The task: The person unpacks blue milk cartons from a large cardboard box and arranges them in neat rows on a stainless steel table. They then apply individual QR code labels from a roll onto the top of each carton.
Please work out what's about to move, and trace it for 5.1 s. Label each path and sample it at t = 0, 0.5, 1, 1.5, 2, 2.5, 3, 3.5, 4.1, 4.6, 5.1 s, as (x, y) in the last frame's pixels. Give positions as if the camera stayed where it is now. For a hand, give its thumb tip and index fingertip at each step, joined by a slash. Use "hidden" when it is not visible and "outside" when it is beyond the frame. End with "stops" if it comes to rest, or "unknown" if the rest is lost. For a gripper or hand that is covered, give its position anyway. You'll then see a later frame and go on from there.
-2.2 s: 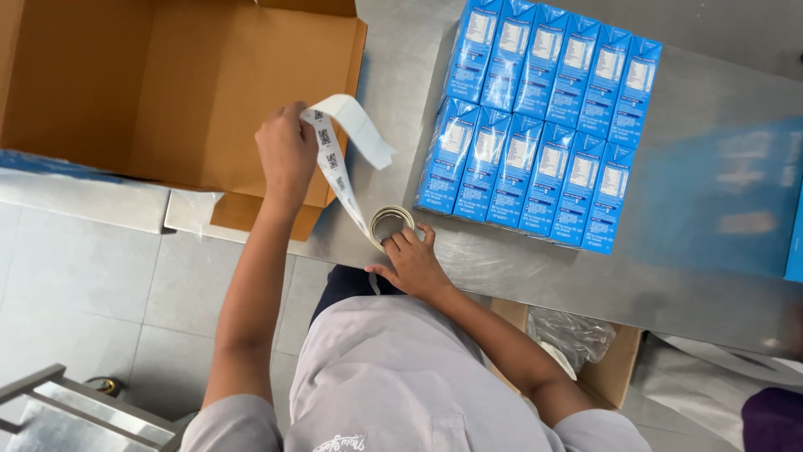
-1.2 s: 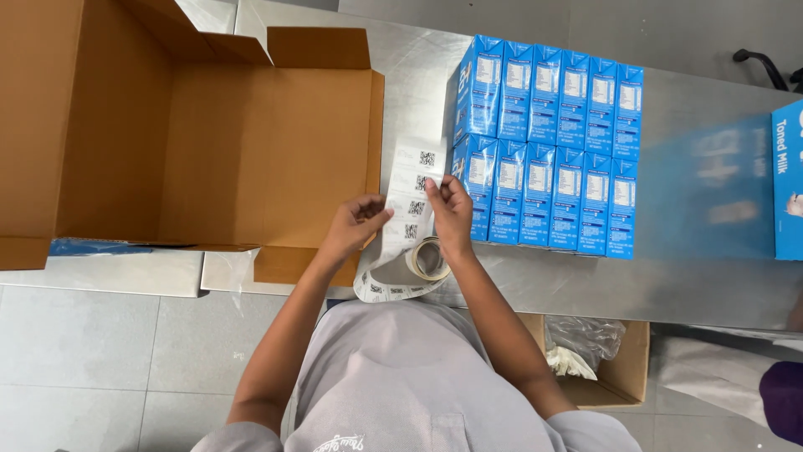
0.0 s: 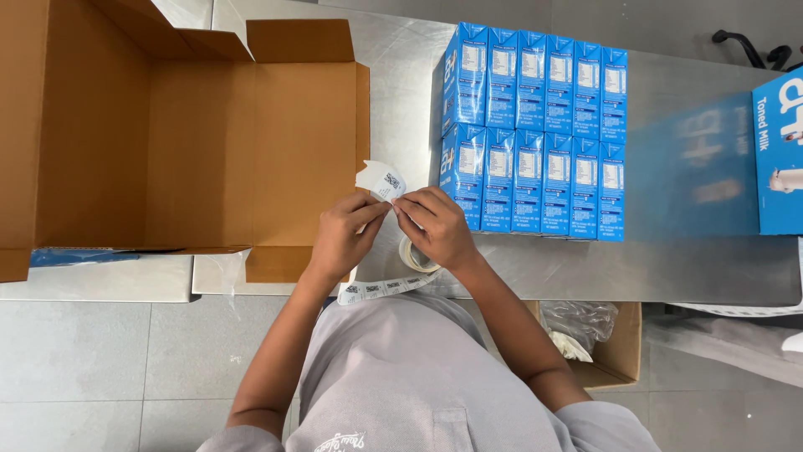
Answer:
roll of QR code labels: (414, 257) (424, 253) (451, 256) (451, 256) (451, 256) (451, 256) (451, 256) (451, 256) (410, 242) (406, 253) (402, 266)
white QR code label: (385, 183) (463, 170) (435, 200) (441, 219) (460, 201) (461, 198) (461, 200) (454, 194) stops
left hand: (382, 213)/(387, 204) (351, 192)/(340, 172) (420, 205)/(419, 217) (428, 229)/(431, 233) (434, 207)/(445, 219) (436, 205)/(443, 215) (435, 206)/(447, 217) (382, 223)/(398, 229) (357, 255)/(348, 248) (374, 246)/(369, 244) (364, 230)/(363, 217)
right hand: (397, 210)/(395, 200) (476, 176)/(471, 174) (435, 229)/(438, 222) (460, 211)/(452, 209) (465, 191)/(468, 188) (463, 188)/(468, 184) (448, 191)/(482, 162) (446, 225)/(478, 198) (405, 239)/(414, 225) (404, 207)/(413, 195) (391, 224)/(401, 199)

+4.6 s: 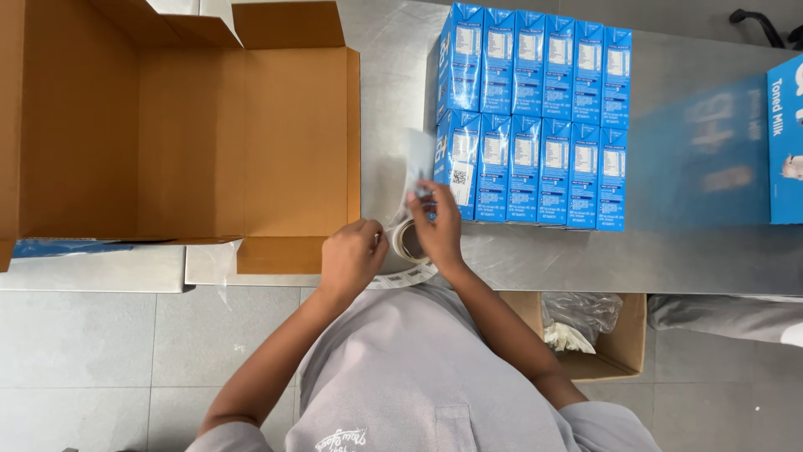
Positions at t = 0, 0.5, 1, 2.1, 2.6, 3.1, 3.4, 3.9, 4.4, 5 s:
roll of QR code labels: (408, 242) (403, 255) (397, 263) (407, 266) (408, 267) (403, 273) (388, 245) (425, 245) stops
white QR code label: hidden (368, 195) (370, 171) (382, 193) (377, 190) (371, 199) (409, 146) (426, 186) (441, 218) (482, 205)
left hand: (377, 238)/(372, 237) (367, 222)/(366, 209) (375, 219)/(373, 198) (384, 230)/(383, 223) (381, 228)/(378, 220) (377, 238)/(376, 230) (329, 216)/(323, 208) (400, 204)/(412, 207) (434, 222)/(437, 225) (467, 212)/(478, 222)
right hand: (408, 199)/(417, 186) (394, 215)/(405, 191) (385, 225)/(387, 202) (391, 227)/(392, 214) (387, 229)/(390, 217) (384, 230)/(386, 222) (436, 149)/(432, 154) (438, 205)/(440, 201) (467, 213)/(458, 210) (503, 191)/(507, 187)

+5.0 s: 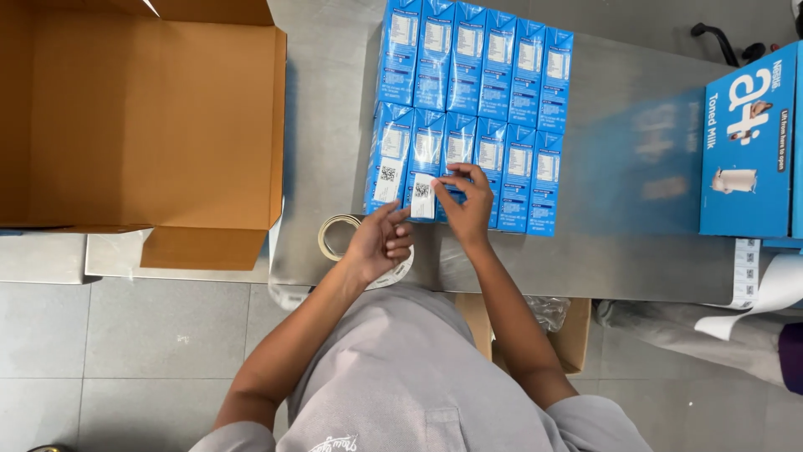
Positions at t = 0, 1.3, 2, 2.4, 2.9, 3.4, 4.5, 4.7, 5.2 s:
roll of QR code labels: (341, 237) (341, 237) (331, 225) (315, 235) (296, 241) (284, 273) (307, 242) (295, 240) (295, 241)
white QR code label: (423, 196) (424, 181) (389, 187) stops
left hand: (398, 203)/(409, 213) (383, 209)/(408, 218) (282, 307)/(274, 319) (276, 322)/(277, 323) (254, 406)/(251, 361) (10, 331)/(6, 321) (278, 203)/(274, 190) (281, 198)/(281, 190) (286, 198)/(290, 191)
right hand: (434, 183)/(438, 179) (416, 193)/(447, 165) (312, 270)/(308, 249) (313, 274)/(306, 248) (308, 263)/(315, 257) (294, 280)/(315, 267) (299, 161)/(312, 147) (290, 181)/(299, 167) (291, 197)/(291, 186)

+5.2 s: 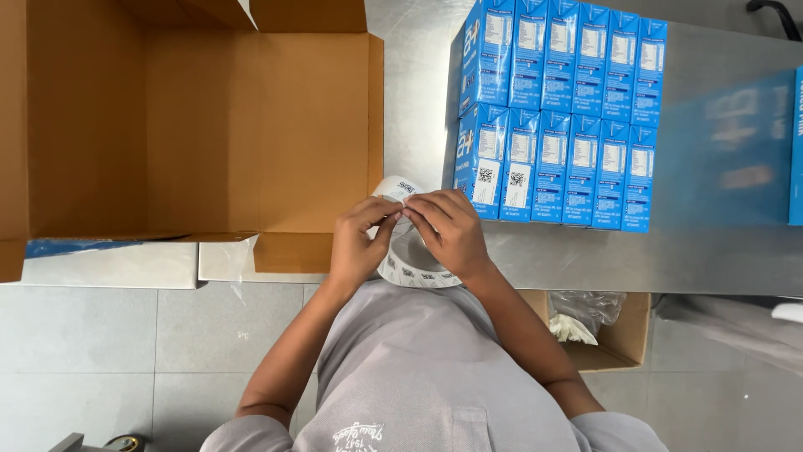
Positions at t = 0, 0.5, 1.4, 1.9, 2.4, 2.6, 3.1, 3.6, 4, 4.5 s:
roll of QR code labels: (413, 256) (414, 258) (447, 239) (454, 253) (454, 253) (454, 253) (454, 253) (454, 253) (454, 253) (444, 250)
white QR code label: (399, 191) (401, 195) (500, 187) (509, 188) (508, 234) (536, 252) (587, 227) (589, 215) (588, 214) (554, 219)
left hand: (397, 212)/(401, 205) (389, 221)/(402, 211) (390, 100)/(404, 90) (451, 181)/(457, 194) (480, 233)/(482, 230) (504, 250)/(505, 247) (534, 230)/(532, 221) (539, 223)/(533, 211) (537, 222)/(531, 210) (424, 258)/(418, 251)
right hand: (407, 212)/(409, 202) (413, 216)/(412, 209) (506, 188)/(498, 185) (485, 209)/(487, 202) (509, 233)/(506, 226) (528, 230)/(523, 225) (560, 205)/(563, 199) (555, 195)/(564, 187) (544, 196)/(584, 163) (526, 216)/(559, 184)

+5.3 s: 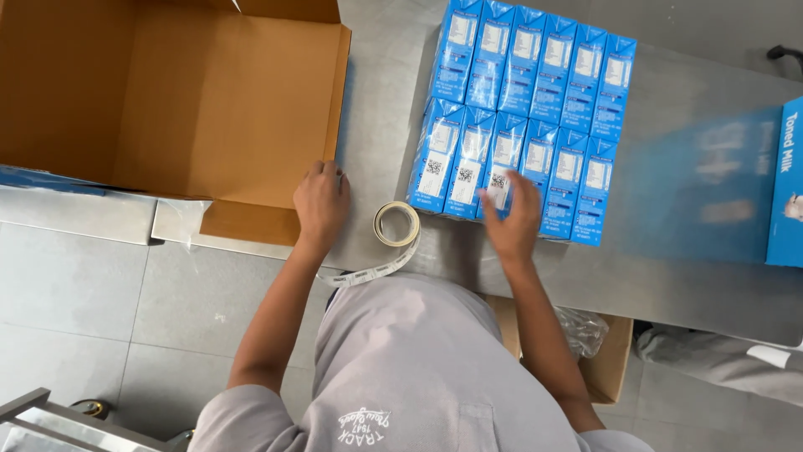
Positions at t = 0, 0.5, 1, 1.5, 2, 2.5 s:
roll of QR code labels: (395, 226) (386, 235) (387, 241) (379, 256) (384, 244) (396, 241)
left hand: (339, 180)/(334, 177) (319, 248)/(295, 255) (314, 275)/(317, 275) (314, 163)/(310, 155) (329, 82)/(323, 45) (377, 183)/(396, 143)
right hand: (480, 194)/(501, 176) (398, 229)/(379, 209) (398, 232)/(379, 219) (399, 241)/(391, 228) (399, 248)/(411, 230) (411, 162)/(421, 153)

